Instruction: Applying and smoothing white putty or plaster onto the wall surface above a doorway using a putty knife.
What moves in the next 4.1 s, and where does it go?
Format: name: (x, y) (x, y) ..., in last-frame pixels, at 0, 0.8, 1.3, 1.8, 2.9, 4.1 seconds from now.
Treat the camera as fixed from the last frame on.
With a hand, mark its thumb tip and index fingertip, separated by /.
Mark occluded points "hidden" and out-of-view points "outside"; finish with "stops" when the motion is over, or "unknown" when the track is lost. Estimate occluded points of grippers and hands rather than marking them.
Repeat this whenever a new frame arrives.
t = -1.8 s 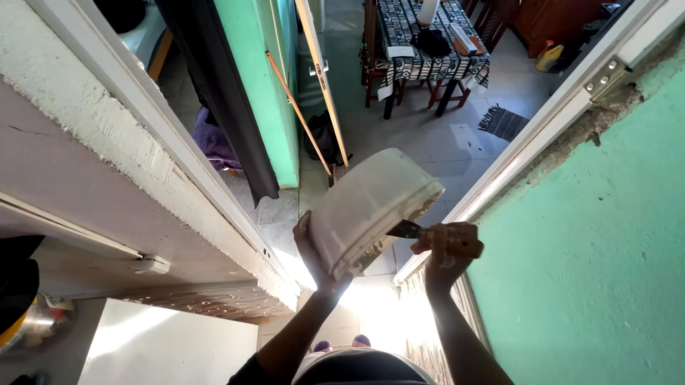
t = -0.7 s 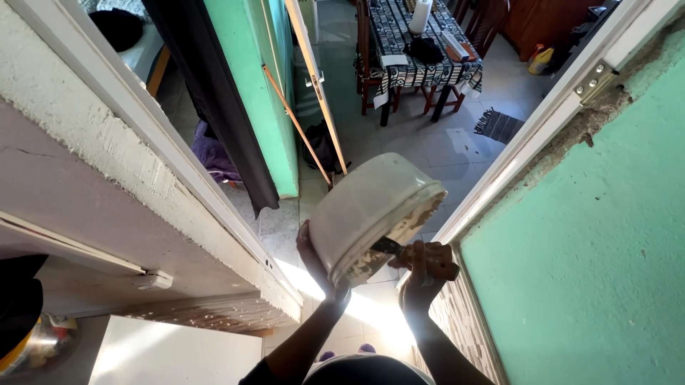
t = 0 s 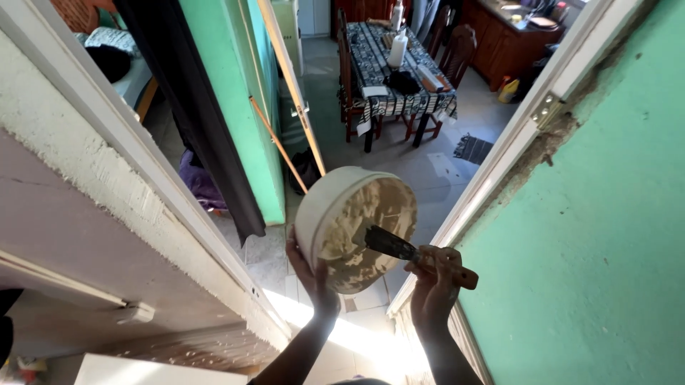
round translucent plastic putty tub: (355, 228) (449, 105) (458, 67) (452, 58) (451, 56) (439, 78)
putty knife with wooden handle: (418, 257) outside outside outside outside outside
left hand: (327, 261)/(291, 228) (371, 80)/(385, 83) (377, 29)/(395, 27) (368, 16)/(389, 15) (371, 11)/(394, 14) (358, 40)/(385, 43)
right hand: (442, 255)/(440, 254) outside outside outside outside outside

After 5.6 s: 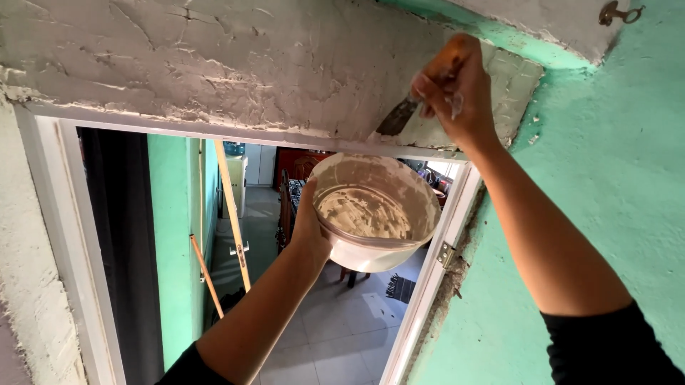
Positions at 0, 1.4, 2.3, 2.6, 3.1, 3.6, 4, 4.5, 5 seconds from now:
round translucent plastic putty tub: (374, 212) (255, 348) outside outside outside outside outside outside (302, 379)
putty knife with wooden handle: (422, 93) outside outside outside outside outside outside (479, 290) (485, 180)
left hand: (314, 179)/(329, 182) outside/(197, 354) outside outside outside outside outside outside outside/(267, 383)
right hand: (422, 75)/(442, 62) outside (433, 380)/outside outside outside outside outside (469, 283)/(497, 279) (494, 175)/(531, 175)

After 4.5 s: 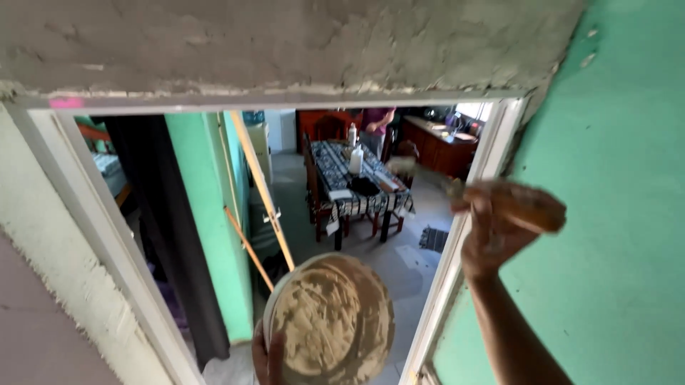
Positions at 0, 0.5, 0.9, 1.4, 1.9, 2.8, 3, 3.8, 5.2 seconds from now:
round translucent plastic putty tub: (329, 320) (331, 309) (399, 188) (403, 184) (398, 173) (394, 173) (393, 172) stops
putty knife with wooden handle: (490, 203) (494, 89) (480, 36) (474, 61) outside (446, 101) (441, 84) (449, 14) (445, 11)
left hand: (276, 334)/(264, 320) (292, 333)/(301, 314) (331, 174)/(356, 170) (334, 158)/(352, 157) (328, 147)/(346, 148) (332, 148)/(347, 150) (328, 148)/(344, 149) (325, 140)/(346, 139) (323, 137)/(342, 138)
right hand: (480, 198)/(509, 190) (503, 80)/(545, 75) (500, 11)/outside (492, 36)/(531, 12) outside (456, 92)/(491, 85) (448, 78)/(483, 62) outside outside

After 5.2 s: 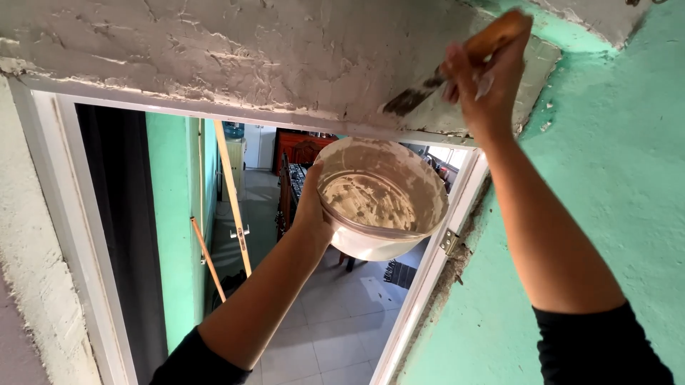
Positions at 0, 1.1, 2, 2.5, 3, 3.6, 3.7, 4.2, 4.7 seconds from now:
round translucent plastic putty tub: (381, 199) (365, 204) (382, 200) (389, 201) (391, 200) (399, 199) (397, 200) (394, 195) (392, 196)
putty knife with wooden handle: (446, 70) (415, 150) (467, 151) (485, 151) (482, 145) (487, 75) (501, 83) (459, 155) (450, 145)
left hand: (321, 162)/(338, 164) (313, 170)/(325, 174) (328, 165)/(341, 170) (334, 165)/(344, 170) (337, 168)/(349, 171) (347, 160)/(359, 161) (346, 160)/(357, 162) (341, 160)/(356, 159) (341, 159)/(353, 158)
right hand: (454, 53)/(497, 16) (426, 140)/(448, 141) (486, 145)/(507, 147) (504, 143)/(521, 144) (487, 149)/(520, 142) (493, 60)/(513, 52) (512, 65)/(537, 58) (455, 157)/(490, 155) (452, 148)/(490, 147)

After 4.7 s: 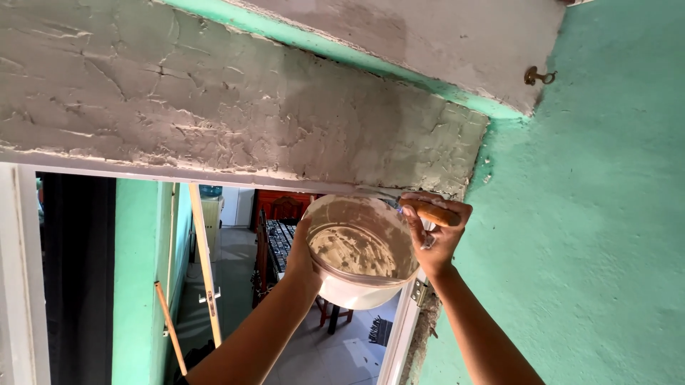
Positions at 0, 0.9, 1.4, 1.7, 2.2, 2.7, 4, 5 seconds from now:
round translucent plastic putty tub: (360, 251) (362, 252) (360, 257) (356, 260) (354, 258) (356, 255) (367, 252) (343, 293)
putty knife with wooden handle: (404, 203) (405, 132) (431, 212) (414, 212) (422, 210) (433, 204) (421, 128) (423, 312)
left hand: (308, 218)/(321, 215) (310, 218)/(322, 223) (305, 224)/(321, 226) (302, 228)/(315, 231) (299, 227)/(314, 228) (302, 222)/(315, 223) (314, 218)/(330, 218) (281, 273)/(302, 269)
right hand: (406, 206)/(438, 205) (409, 114)/(428, 93) (444, 198)/(468, 200) (426, 205)/(442, 206) (440, 203)/(451, 206) (451, 199)/(463, 199) (424, 106)/(455, 80) (435, 326)/(450, 314)

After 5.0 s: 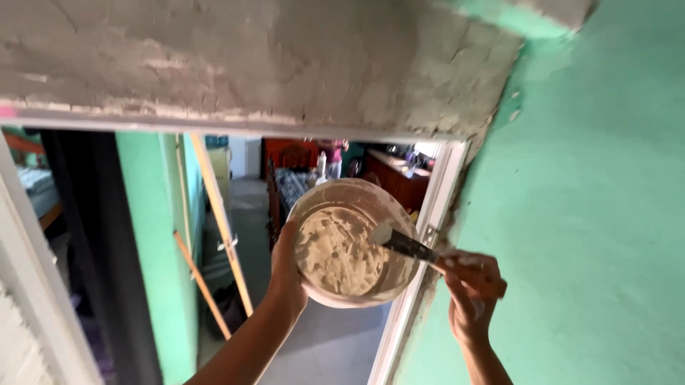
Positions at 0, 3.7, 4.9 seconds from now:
round translucent plastic putty tub: (353, 243) hidden outside
putty knife with wooden handle: (435, 259) (401, 281) outside
right hand: (446, 272)/(461, 261) (412, 297)/(408, 286) outside/(363, 372)

